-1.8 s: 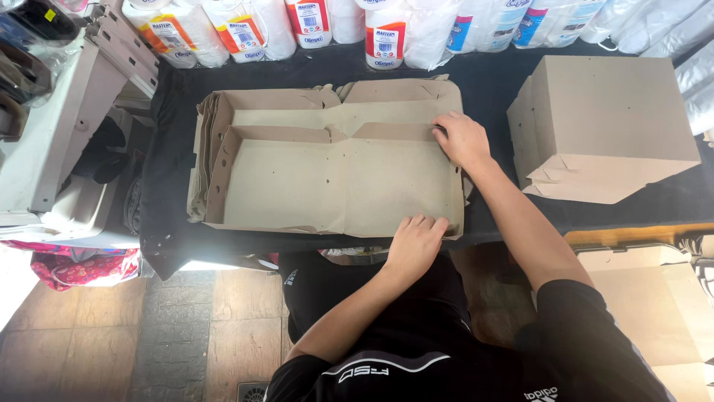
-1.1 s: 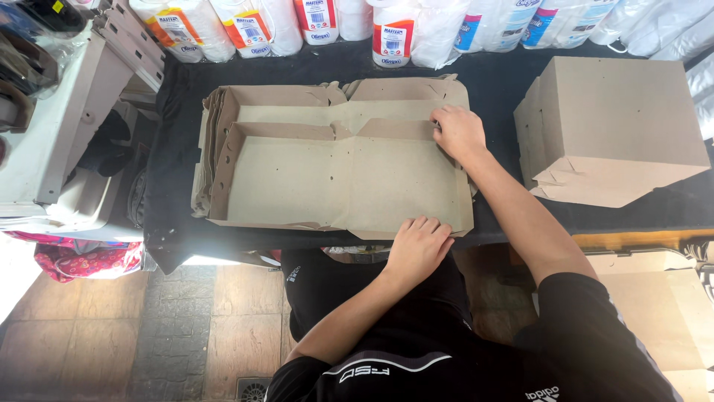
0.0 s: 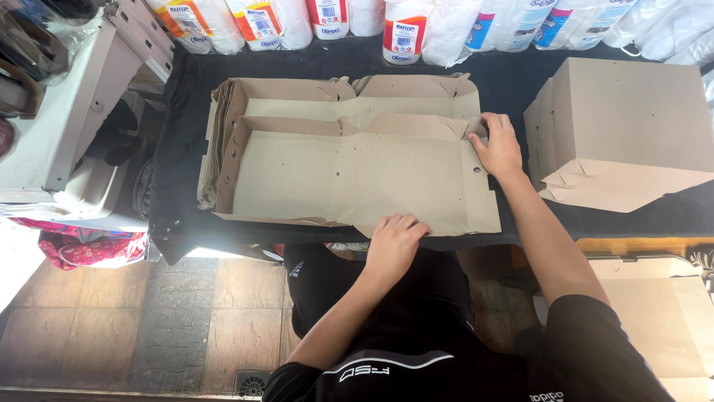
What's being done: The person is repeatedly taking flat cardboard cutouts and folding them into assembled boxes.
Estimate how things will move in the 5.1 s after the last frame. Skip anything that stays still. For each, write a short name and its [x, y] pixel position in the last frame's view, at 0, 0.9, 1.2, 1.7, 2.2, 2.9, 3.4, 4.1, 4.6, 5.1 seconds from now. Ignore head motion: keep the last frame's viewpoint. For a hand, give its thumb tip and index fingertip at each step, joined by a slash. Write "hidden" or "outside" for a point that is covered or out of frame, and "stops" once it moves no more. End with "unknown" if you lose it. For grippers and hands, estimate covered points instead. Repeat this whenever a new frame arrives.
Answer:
brown cardboard box: [350, 176] [361, 166] [367, 171] [367, 156] [364, 156] [389, 163] [391, 164] [392, 169] stops
left hand: [417, 236]/[423, 234] [394, 212]/[397, 208] [410, 212]/[412, 205] [317, 232]/[307, 215] [277, 247]/[259, 248] [299, 269]/[307, 272] [291, 264]/[303, 262] [299, 263]/[306, 261] [313, 260]/[314, 257] [278, 207]/[270, 184]
right hand: [471, 135]/[481, 119] [496, 189]/[486, 180] [453, 206]/[445, 189] [441, 181]/[438, 167] [429, 179]/[424, 171] [409, 206]/[404, 194] [382, 227]/[384, 209] [373, 240]/[376, 219] stops

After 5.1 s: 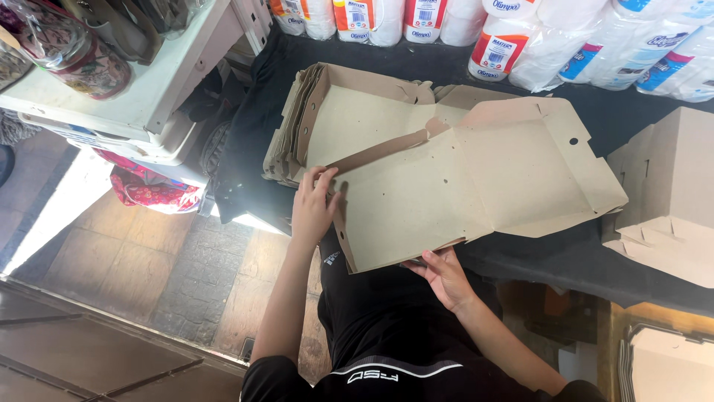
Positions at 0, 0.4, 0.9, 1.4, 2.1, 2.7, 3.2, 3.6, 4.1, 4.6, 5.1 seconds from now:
left hand: [337, 194]/[335, 170] [330, 174]/[332, 170] [340, 173]/[338, 171] [333, 171]/[334, 166] [379, 169]/[392, 146] [330, 167]/[332, 158] [332, 170]/[328, 156] [328, 183]/[321, 160] [334, 180]/[328, 160] [325, 177]/[325, 155] [325, 153]/[325, 152]
right hand: [422, 253]/[428, 231] [424, 255]/[429, 233] [425, 255]/[430, 233] [428, 251]/[438, 225] [422, 257]/[432, 230] [425, 253]/[436, 226] [426, 252]/[435, 225] [424, 252]/[434, 226] [420, 260]/[430, 234] [425, 269]/[427, 251] [428, 270]/[429, 253]

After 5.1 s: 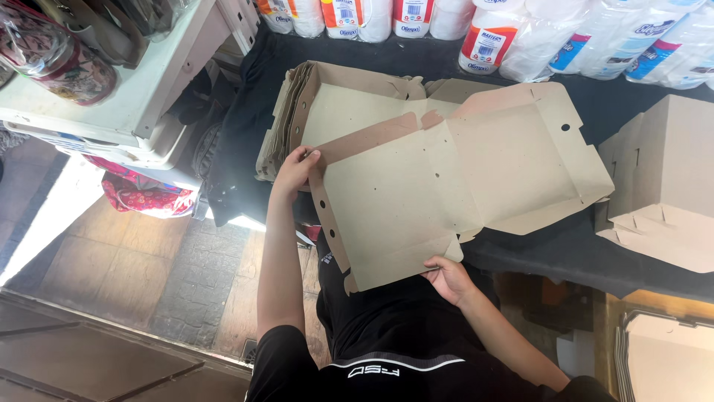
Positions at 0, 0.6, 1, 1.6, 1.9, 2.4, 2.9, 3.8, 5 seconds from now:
brown cardboard box: [451, 176] [449, 178] [439, 166] [412, 138] [415, 141] stops
brown cardboard box: [681, 165] [681, 165] [681, 165] [681, 165] [681, 165] [681, 165] [681, 165] [681, 165] outside
left hand: [317, 152]/[317, 151] [310, 138]/[306, 129] [310, 147]/[310, 134] [327, 177]/[329, 169] [343, 183]/[343, 176] [427, 206]/[431, 185] [421, 214]/[430, 203] [427, 215]/[434, 202] [470, 234]/[479, 219]
right hand: [425, 265]/[425, 248] [420, 263]/[417, 247] [402, 237]/[393, 226] [358, 187]/[351, 180] [353, 219]/[346, 219] [425, 196]/[428, 185] [501, 201]/[514, 187] [553, 218]/[563, 203] [631, 221]/[668, 202]

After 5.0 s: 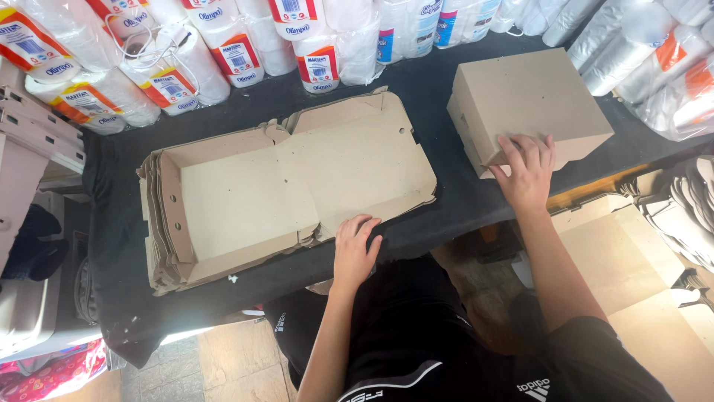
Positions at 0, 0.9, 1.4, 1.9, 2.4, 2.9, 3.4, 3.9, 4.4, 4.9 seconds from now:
brown cardboard box: [533, 106] hidden [265, 217] [255, 219] [244, 216] [249, 202] [244, 218] [210, 239] stops
left hand: [380, 237]/[380, 220] [371, 235]/[361, 209] [344, 232]/[319, 204] [335, 229]/[309, 200] [314, 248]/[292, 213] [226, 260]/[221, 230] [265, 262]/[264, 256] [369, 240]/[362, 221] [374, 236]/[369, 234] [371, 234]/[367, 239]
right hand: [488, 162]/[500, 138] [420, 196]/[446, 150] [377, 224]/[386, 173] [377, 205]/[371, 168] [395, 153]/[403, 109] [441, 125]/[454, 106] [416, 168]/[425, 156] [403, 196]/[402, 184] [387, 219]/[393, 203] [388, 224]/[392, 207]

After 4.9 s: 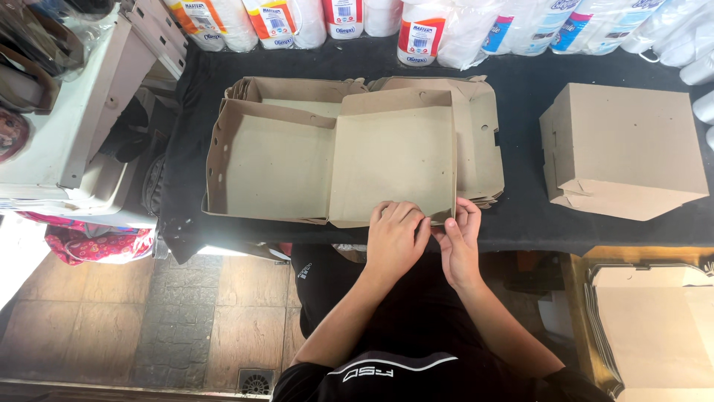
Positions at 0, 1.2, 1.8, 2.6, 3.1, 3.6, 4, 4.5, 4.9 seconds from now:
brown cardboard box: [337, 162] [338, 161] [345, 169] [350, 170] [350, 171] [350, 169] [349, 166] [355, 159] [364, 160]
left hand: [428, 219]/[422, 223] [431, 231]/[428, 230] [431, 249]/[427, 246] [432, 253]/[429, 250] [432, 253]/[429, 249] [428, 254]/[421, 247] [354, 231]/[356, 221] [365, 225]/[373, 218] [397, 218]/[399, 211]
right hand: [449, 214]/[457, 200] [480, 197]/[470, 189] [456, 134]/[457, 114] [445, 141]/[447, 135] [448, 146]/[447, 138] [452, 144]/[453, 136] [472, 145]/[475, 134] [520, 144]/[520, 137] [457, 200]/[456, 188]

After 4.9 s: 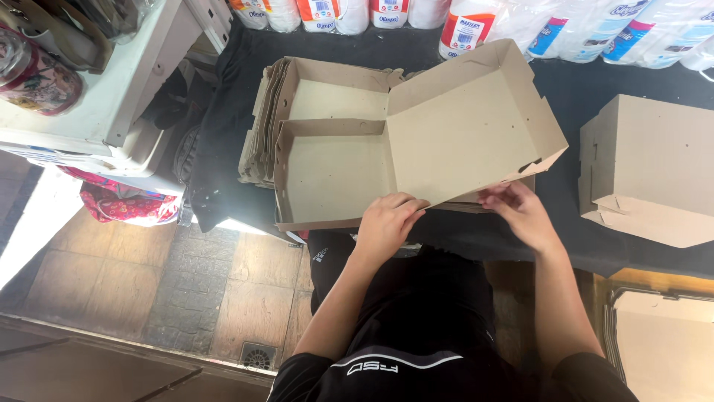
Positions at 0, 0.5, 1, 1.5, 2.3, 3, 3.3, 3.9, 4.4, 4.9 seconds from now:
brown cardboard box: [396, 151] [399, 154] [399, 154] [403, 142] [413, 143] [421, 149] [422, 145] [415, 141] [411, 139] [410, 137]
left hand: [423, 213]/[426, 206] [388, 210]/[386, 203] [316, 210]/[303, 205] [301, 222]/[312, 225] [338, 248]/[348, 249] [407, 249]/[416, 249] [419, 251]/[430, 251] [406, 247]/[409, 243] [368, 224]/[358, 218] [352, 232]/[349, 232]
right hand: [487, 202]/[487, 189] [436, 220]/[440, 187] [425, 220]/[424, 190] [442, 206]/[444, 175] [451, 201]/[453, 183] [458, 211]/[470, 189] [458, 219]/[464, 195] [439, 226]/[456, 191] [464, 217]/[463, 189] [486, 206]/[477, 185]

